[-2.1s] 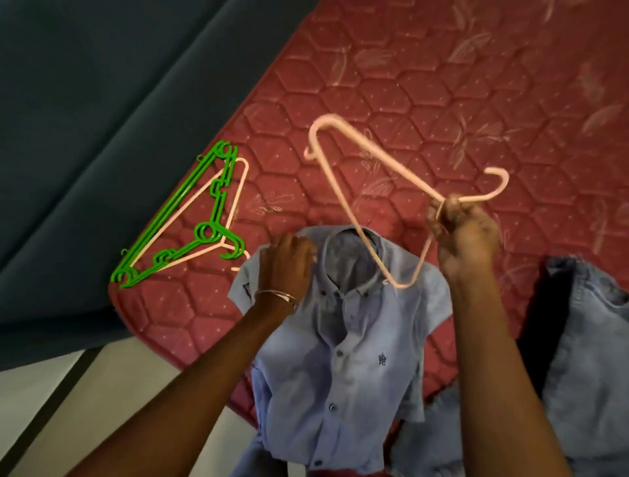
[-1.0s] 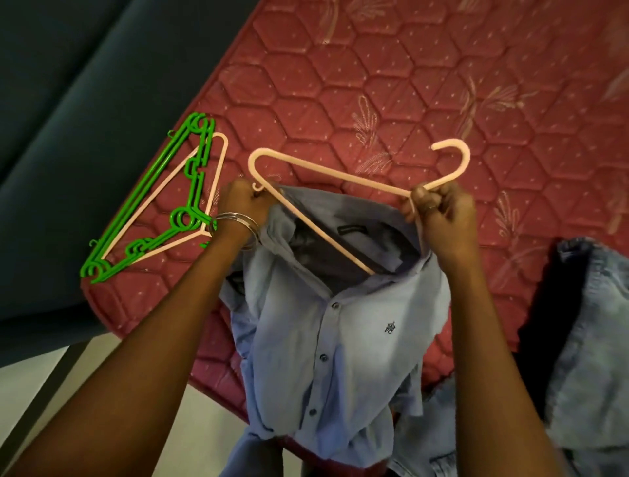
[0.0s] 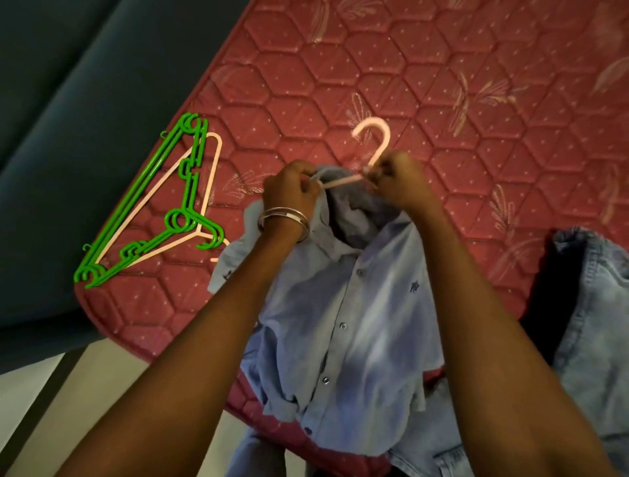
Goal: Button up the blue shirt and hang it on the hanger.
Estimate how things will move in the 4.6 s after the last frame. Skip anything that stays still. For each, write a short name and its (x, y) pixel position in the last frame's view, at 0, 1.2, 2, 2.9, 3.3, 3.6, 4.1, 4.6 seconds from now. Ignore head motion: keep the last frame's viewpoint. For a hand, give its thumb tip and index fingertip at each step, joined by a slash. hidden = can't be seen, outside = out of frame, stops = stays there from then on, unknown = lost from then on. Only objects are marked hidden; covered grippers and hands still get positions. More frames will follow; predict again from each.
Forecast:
pink plastic hanger: (362, 175) (364, 192) stops
left hand: (316, 179)/(311, 169) (315, 324)/(309, 313) (347, 268)/(347, 266) (352, 272)/(355, 267) (343, 268)/(344, 268) (345, 271)/(344, 270) (348, 270)/(349, 269) (349, 262)/(345, 264)
right hand: (362, 172)/(370, 184) (355, 248)/(364, 250) (359, 287)/(356, 271) (356, 272)/(353, 272) (338, 279)/(352, 271) (351, 284)/(350, 271) (357, 269)/(352, 277) (346, 276)/(347, 276)

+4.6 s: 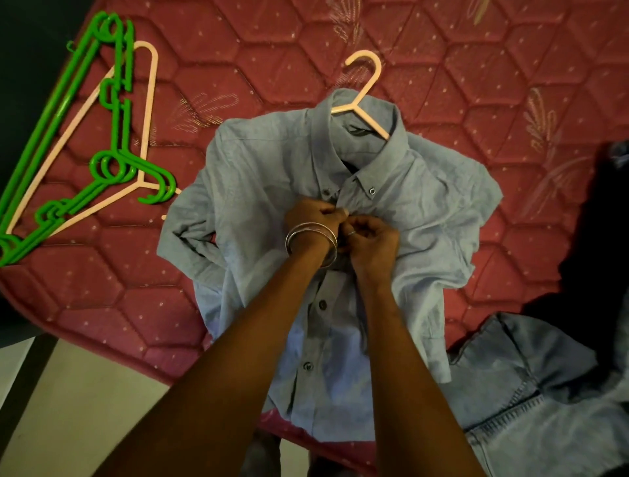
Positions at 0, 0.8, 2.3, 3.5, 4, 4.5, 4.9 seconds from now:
left hand: (345, 206)/(339, 211) (345, 205)/(340, 205) (346, 205)/(341, 199) (341, 159)/(356, 142) (356, 154)/(351, 153) (347, 160)/(348, 172) (353, 164)/(355, 168)
right hand: (342, 227)/(344, 226) (345, 225)/(347, 222) (355, 227)/(352, 225) (376, 185)/(379, 153) (379, 182)/(372, 172) (371, 182)/(359, 180) (366, 180)/(366, 171)

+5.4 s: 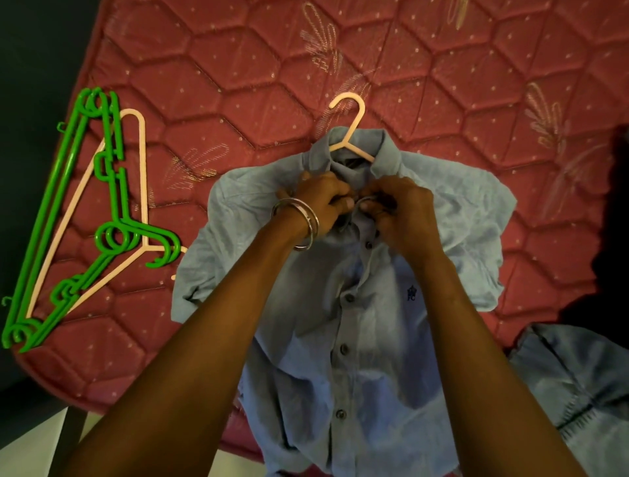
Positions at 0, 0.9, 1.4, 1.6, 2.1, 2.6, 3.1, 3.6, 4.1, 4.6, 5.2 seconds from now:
pink plastic hanger: (345, 144) (345, 144) (345, 144) (345, 144) (345, 144) (345, 144) (336, 137) (389, 23) hidden hidden hidden
blue button-up shirt: (347, 303) (350, 305) (349, 306) (347, 307) (351, 308) (351, 308) (350, 306) (333, 384) hidden hidden hidden
left hand: (351, 202)/(345, 202) (356, 208)/(347, 209) (346, 220)/(347, 209) (340, 221)/(343, 215) (367, 202)/(341, 220) (337, 196)/(339, 191) (280, 191)/(276, 177) (92, 215)/(62, 161) unknown
right hand: (370, 205)/(364, 195) (361, 203)/(358, 189) (364, 214)/(361, 203) (354, 217)/(355, 208) (359, 227)/(361, 223) (386, 202)/(381, 186) (328, 123)/(334, 115) outside unknown

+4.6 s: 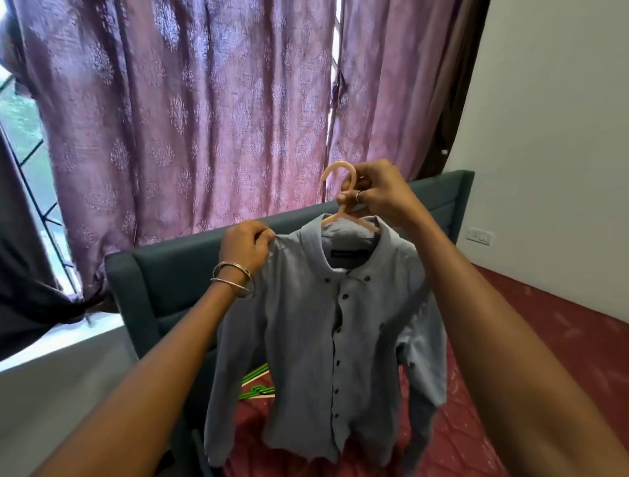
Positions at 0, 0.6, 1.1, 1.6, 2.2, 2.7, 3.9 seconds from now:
pink plastic hanger: (342, 212) (342, 187) (322, 195) (307, 167) (289, 197) (321, 200) (345, 194)
blue button-up shirt: (334, 339) (319, 311) (315, 305) (307, 300) (287, 330) (298, 331) (335, 317)
left hand: (268, 229)/(271, 237) (280, 220)/(279, 206) (287, 205)/(282, 189) (304, 169)/(299, 169) (286, 196)/(282, 193) (276, 229)/(265, 200) (272, 200)/(270, 192)
right hand: (349, 197)/(347, 193) (346, 173)/(349, 169) (325, 184)/(328, 177) (362, 245)/(370, 197) (333, 217)/(336, 189) (331, 179)/(326, 175) (358, 170)/(353, 166)

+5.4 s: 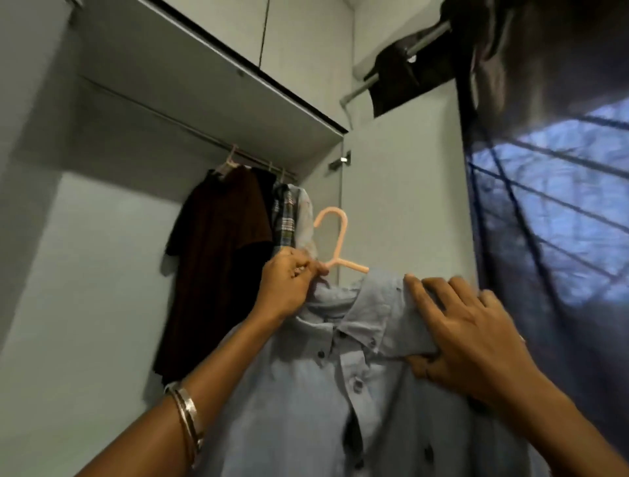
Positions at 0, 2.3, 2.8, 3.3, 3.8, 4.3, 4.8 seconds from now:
pink plastic hanger: (335, 260) (239, 193) (247, 209) (254, 196) (230, 166) (212, 155) (226, 162)
blue button-up shirt: (354, 403) (222, 255) (246, 260) (248, 257) (221, 220) (208, 223) (225, 261)
black long-sleeved garment: (261, 226) (187, 209) (191, 238) (201, 247) (186, 216) (178, 225) (194, 256)
left hand: (318, 263)/(321, 267) (176, 190)/(194, 168) (192, 192)/(207, 175) (207, 202)/(218, 179) (191, 191)/(202, 165) (186, 188)/(196, 163) (197, 206)/(204, 190)
right hand: (414, 361)/(422, 289) (262, 208)/(265, 186) (269, 223)/(276, 203) (274, 203)/(272, 197) (249, 168)/(251, 167) (223, 162)/(226, 161) (229, 208)/(230, 214)

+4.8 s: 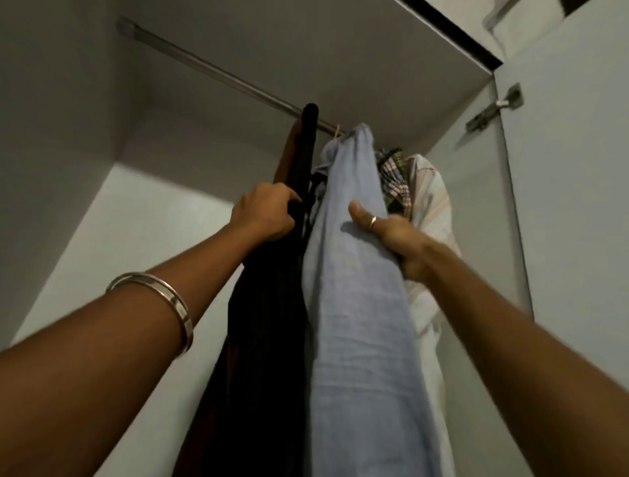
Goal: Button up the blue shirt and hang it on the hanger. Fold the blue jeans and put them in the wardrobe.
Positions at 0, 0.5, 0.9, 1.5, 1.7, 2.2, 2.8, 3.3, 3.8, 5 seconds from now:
blue button-up shirt: (359, 315) (368, 367) (368, 367) hidden hidden hidden hidden hidden hidden hidden
black long-sleeved garment: (275, 315) (248, 357) (263, 423) hidden hidden hidden hidden hidden hidden hidden
left hand: (286, 216)/(300, 191) (280, 244)/(285, 229) (354, 271)/(359, 261) unknown
right hand: (348, 205)/(345, 228) (473, 324)/(477, 338) (520, 378)/(504, 378) unknown

